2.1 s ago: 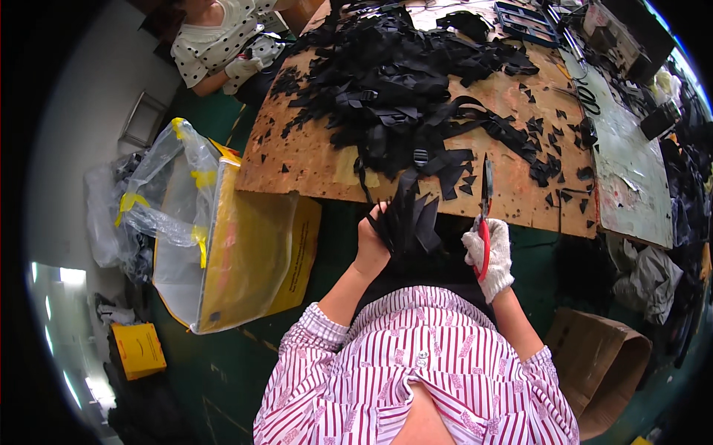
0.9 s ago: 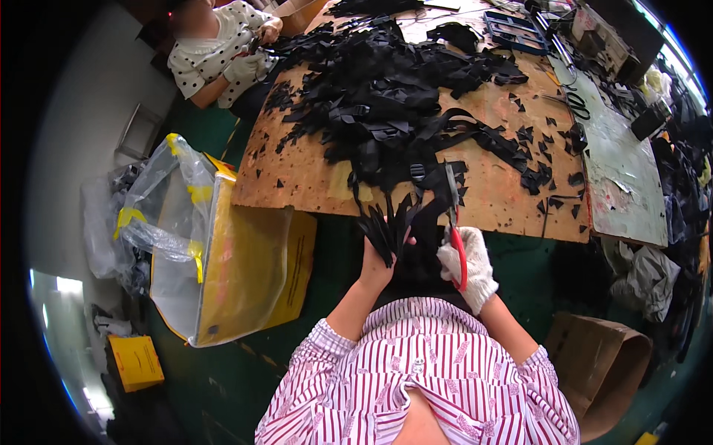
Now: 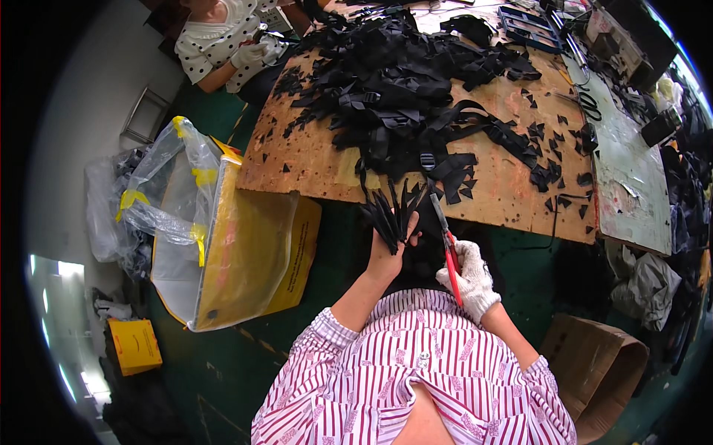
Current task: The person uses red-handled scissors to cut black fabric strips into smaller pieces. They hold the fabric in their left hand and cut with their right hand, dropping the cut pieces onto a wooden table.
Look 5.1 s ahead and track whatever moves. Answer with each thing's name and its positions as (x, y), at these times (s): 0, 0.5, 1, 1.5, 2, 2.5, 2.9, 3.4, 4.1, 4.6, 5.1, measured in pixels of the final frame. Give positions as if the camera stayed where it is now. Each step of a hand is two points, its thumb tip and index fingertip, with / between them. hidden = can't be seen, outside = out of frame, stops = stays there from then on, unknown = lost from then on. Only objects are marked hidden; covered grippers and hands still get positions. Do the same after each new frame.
red-handled scissors: (448, 245) (445, 243) (439, 245) (475, 220) (453, 181) (443, 188) (494, 213) (503, 219) (462, 229) (451, 236) (448, 233)
bundle of black fabric straps: (393, 217) (397, 221) (389, 225) (390, 237) (325, 222) (324, 235) (424, 231) (449, 218) (386, 187) (386, 192) (398, 199)
left hand: (413, 217)/(412, 220) (401, 232)/(398, 213) (394, 236)/(388, 215) (393, 250)/(387, 222) (342, 208)/(346, 207) (359, 242)/(350, 225) (414, 230)/(421, 211) (426, 221)/(443, 205) (409, 195)/(412, 189) (413, 198)/(410, 193) (413, 206)/(411, 202)
right hand: (435, 275)/(455, 251) (437, 273)/(450, 255) (430, 273)/(443, 259) (457, 237)/(472, 228) (450, 200)/(467, 187) (447, 208)/(462, 191) (475, 224)/(491, 218) (486, 230)/(499, 227) (452, 256)/(471, 239) (442, 266)/(464, 239) (437, 262)/(456, 242)

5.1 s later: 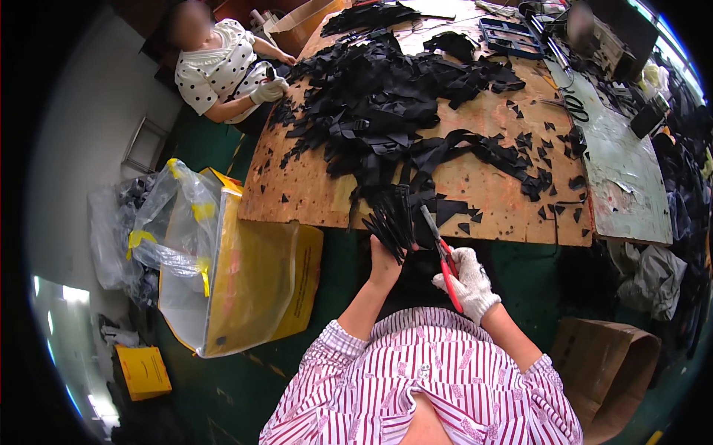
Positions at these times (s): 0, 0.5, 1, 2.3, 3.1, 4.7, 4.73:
red-handled scissors: (443, 251) (442, 250) (449, 246) (498, 239) (496, 243) stops
bundle of black fabric straps: (392, 222) (400, 231) (399, 234) (465, 213) (397, 193) (434, 200) (429, 201)
left hand: (408, 228)/(406, 224) (402, 235)/(397, 223) (400, 244)/(395, 224) (448, 224)/(457, 205) (405, 199)/(402, 189) (433, 209)/(432, 198) (430, 207)/(430, 198)
right hand: (435, 280)/(453, 259) (434, 278)/(449, 258) (438, 264)/(448, 254) (491, 242)/(493, 244) (482, 253)/(488, 251) (484, 258)/(490, 253) (483, 259)/(490, 254)

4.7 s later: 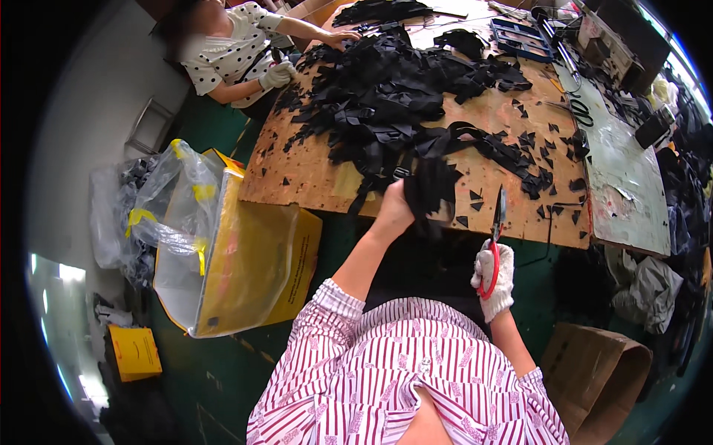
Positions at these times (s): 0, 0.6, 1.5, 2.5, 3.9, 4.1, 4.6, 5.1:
red-handled scissors: (495, 243) (460, 242) (450, 234) (448, 235) (496, 232) (498, 236) (504, 240) (540, 250)
bundle of black fabric straps: (429, 191) (410, 192) (412, 191) (408, 195) (392, 128) (382, 90) (322, 48) (453, 63)
left hand: (429, 196)/(431, 188) (417, 204)/(417, 201) (420, 209)/(421, 203) (423, 212)/(421, 204) (393, 120)/(400, 102) (374, 62)/(376, 46) (303, 0)/outside outside
right hand: (480, 253)/(487, 248) (449, 267)/(467, 247) (438, 259)/(458, 240) (440, 257)/(450, 242) (485, 242)/(486, 242) (488, 244)/(490, 246) (499, 242)/(496, 248) (526, 254)/(527, 254)

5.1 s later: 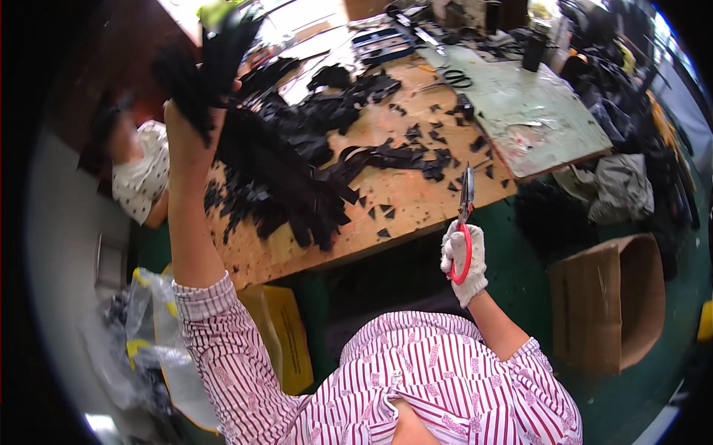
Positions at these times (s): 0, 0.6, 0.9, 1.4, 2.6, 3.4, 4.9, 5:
red-handled scissors: (463, 222) (520, 226) (528, 217) (546, 220) (560, 224) (458, 189) (444, 245) (445, 244)
bundle of black fabric straps: (251, 139) (393, 46) (442, 21) (516, 54) (530, 131) (534, 118) stops
left hand: (225, 84)/(229, 74) outside outside/(446, 4) (532, 54)/(529, 58) (549, 98)/(547, 93) (298, 124)/(299, 119) (381, 195)/(370, 182) (378, 196)/(368, 183)
right hand: (451, 233)/(454, 232) (506, 228)/(508, 233) (520, 216)/(515, 226) (539, 215)/(536, 221) (550, 221)/(550, 230) (441, 205)/(452, 192) (437, 261)/(437, 254) (438, 261)/(439, 254)

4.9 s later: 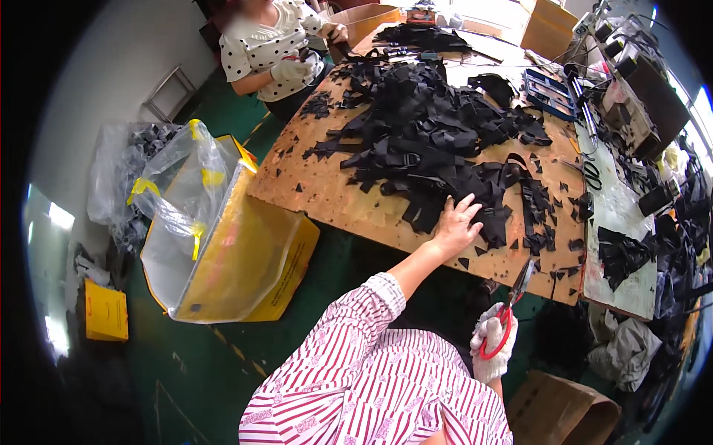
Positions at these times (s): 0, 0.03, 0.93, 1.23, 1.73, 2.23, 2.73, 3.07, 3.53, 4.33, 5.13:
red-handled scissors: (507, 308) (507, 308) (508, 310) (495, 306) (467, 291) (468, 294) (467, 296) (464, 296) (461, 297) (473, 299) (503, 300)
black strap with triangular fabric end: hidden hidden (431, 175) (418, 186) (447, 236) (466, 258) (464, 268) (463, 266) (459, 271) (458, 284) (430, 215)
left hand: (479, 225)/(477, 207) (476, 224)/(476, 207) (426, 169)/(426, 165) (416, 159)/(415, 156) (444, 231)/(447, 233) (461, 255)/(461, 259) (462, 263)/(460, 266) (458, 263)/(455, 267) (455, 271)/(454, 274) (456, 280)/(453, 283) (429, 203)/(426, 199)
right hand: (493, 317)/(495, 310) (493, 318)/(495, 311) (491, 317)/(496, 314) (476, 321)/(488, 313) (447, 322)/(478, 296) (447, 320)/(478, 294) (446, 319)/(467, 302) (443, 321)/(464, 305) (443, 321)/(461, 306) (458, 315)/(468, 303) (492, 308)/(496, 304)

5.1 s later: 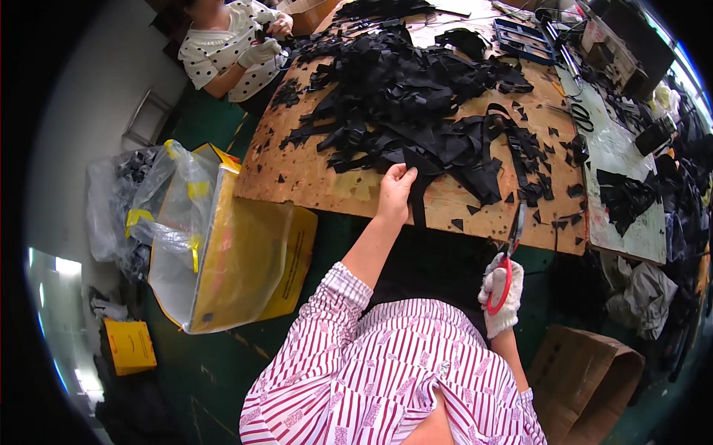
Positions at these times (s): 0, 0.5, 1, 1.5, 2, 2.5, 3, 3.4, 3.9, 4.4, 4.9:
red-handled scissors: (507, 258) (503, 262) (484, 262) (456, 255) (458, 254) (463, 253) (462, 252) (463, 254) (462, 256) (471, 251) (487, 259)
black strap with triangular fabric end: (417, 181) (387, 186) hidden hidden hidden hidden hidden hidden hidden hidden hidden
black strap with triangular fabric end: hidden hidden (408, 179) (422, 211) (437, 224) (445, 216) (448, 222) (451, 230) (450, 235) (446, 244) (350, 143)
left hand: (413, 169)/(410, 166) (374, 167)/(372, 163) (395, 185)/(391, 167) (412, 210)/(419, 196) (424, 215)/(435, 206) (433, 221)/(435, 209) (439, 228)/(440, 217) (441, 234)/(442, 226) (438, 238)/(439, 231) (431, 244)/(433, 233) (343, 152)/(340, 131)
right hand: (496, 268)/(500, 264) (493, 270)/(496, 267) (469, 281)/(482, 271) (443, 284)/(460, 267) (447, 280)/(459, 266) (452, 276)/(458, 266) (452, 277)/(467, 261) (449, 278)/(464, 266) (449, 279)/(461, 267) (459, 268)/(466, 260) (477, 268)/(480, 266)

